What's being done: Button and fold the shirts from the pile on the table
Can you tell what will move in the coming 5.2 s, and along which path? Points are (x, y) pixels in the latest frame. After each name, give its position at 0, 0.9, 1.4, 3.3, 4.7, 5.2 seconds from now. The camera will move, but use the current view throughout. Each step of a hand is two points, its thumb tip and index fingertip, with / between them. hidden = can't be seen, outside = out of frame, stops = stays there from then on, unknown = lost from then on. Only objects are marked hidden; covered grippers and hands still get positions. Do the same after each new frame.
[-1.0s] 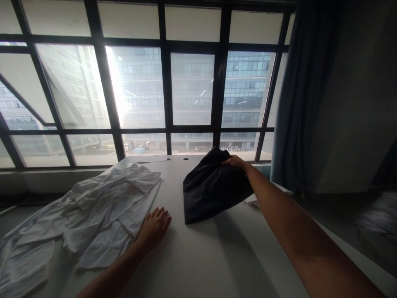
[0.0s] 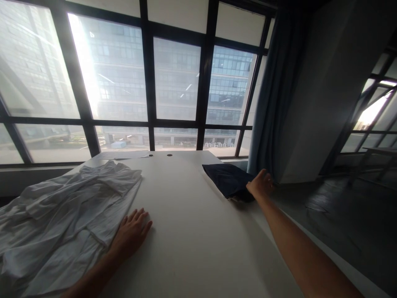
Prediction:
white button-up shirt: (78, 215) (78, 215) (78, 215) (130, 239) (167, 239) (164, 243)
left hand: (148, 223)/(149, 215) (148, 224)/(149, 215) (148, 222)/(149, 215) (184, 219)/(184, 220) (128, 206)/(123, 197) (94, 215)/(95, 207)
right hand: (248, 179)/(256, 170) (238, 180)/(243, 180) (215, 190)/(217, 183) (203, 218)/(200, 207) (220, 208)/(211, 202) (201, 231)/(195, 216)

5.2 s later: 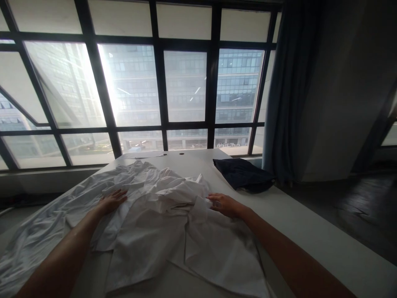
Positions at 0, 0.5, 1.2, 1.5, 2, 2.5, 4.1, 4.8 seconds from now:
white button-up shirt: (180, 219) (187, 220) (188, 224) (190, 238) (185, 249) (184, 259) (184, 258) (183, 255)
left hand: (125, 196)/(125, 192) (152, 181)/(152, 182) (162, 214)/(158, 211) (158, 224)/(158, 226) (165, 228)/(166, 202) (158, 204)/(155, 209) (157, 211)/(154, 200) (138, 196)/(138, 201)
right hand: (210, 209)/(206, 199) (210, 198)/(214, 204) (210, 202)/(211, 194) (210, 212)/(212, 196) (207, 209)/(204, 194) (211, 190)/(212, 192) (272, 177)/(278, 173) (240, 195)/(238, 187)

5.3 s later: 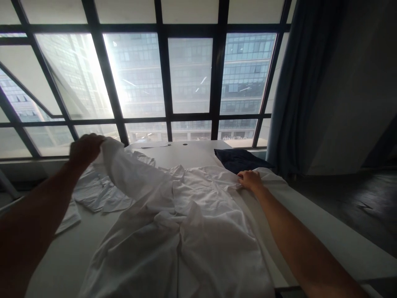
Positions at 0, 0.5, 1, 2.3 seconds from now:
white button-up shirt: (183, 222) (184, 220) (182, 205) (183, 197)
right hand: (239, 179)/(238, 176) (225, 173)/(227, 173) (218, 171)/(217, 169) (192, 174)/(196, 170)

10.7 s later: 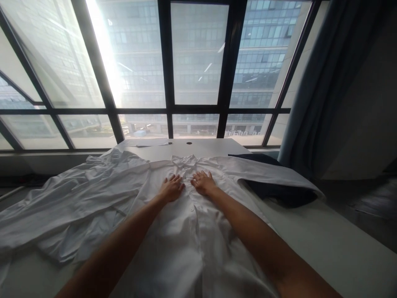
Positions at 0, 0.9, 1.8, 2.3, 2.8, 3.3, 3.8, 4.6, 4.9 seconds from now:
white button-up shirt: (195, 217) (202, 269) outside outside (205, 295) outside stops
left hand: (183, 182)/(184, 177) (194, 261)/(189, 232) outside outside outside/(193, 260) (154, 251)/(156, 226) (156, 256)/(156, 228) (178, 233)/(176, 211) (179, 212)/(175, 209)
right hand: (191, 179)/(193, 174) (213, 239)/(211, 231) outside outside outside/(201, 257) (233, 239)/(235, 214) (235, 236)/(237, 213) (189, 227)/(193, 205) (190, 206)/(196, 206)

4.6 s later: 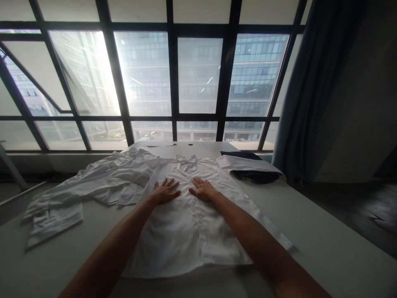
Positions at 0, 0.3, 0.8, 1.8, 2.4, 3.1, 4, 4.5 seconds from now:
white button-up shirt: (194, 203) (192, 205) (190, 184) stops
left hand: (181, 193)/(179, 183) (182, 182)/(179, 183) (185, 168)/(185, 170) (188, 167)/(188, 168) (188, 166)/(189, 168) (188, 167)/(189, 165) (188, 167)/(188, 165) (189, 166)/(188, 168)
right hand: (188, 189)/(192, 180) (189, 179)/(193, 181) unknown

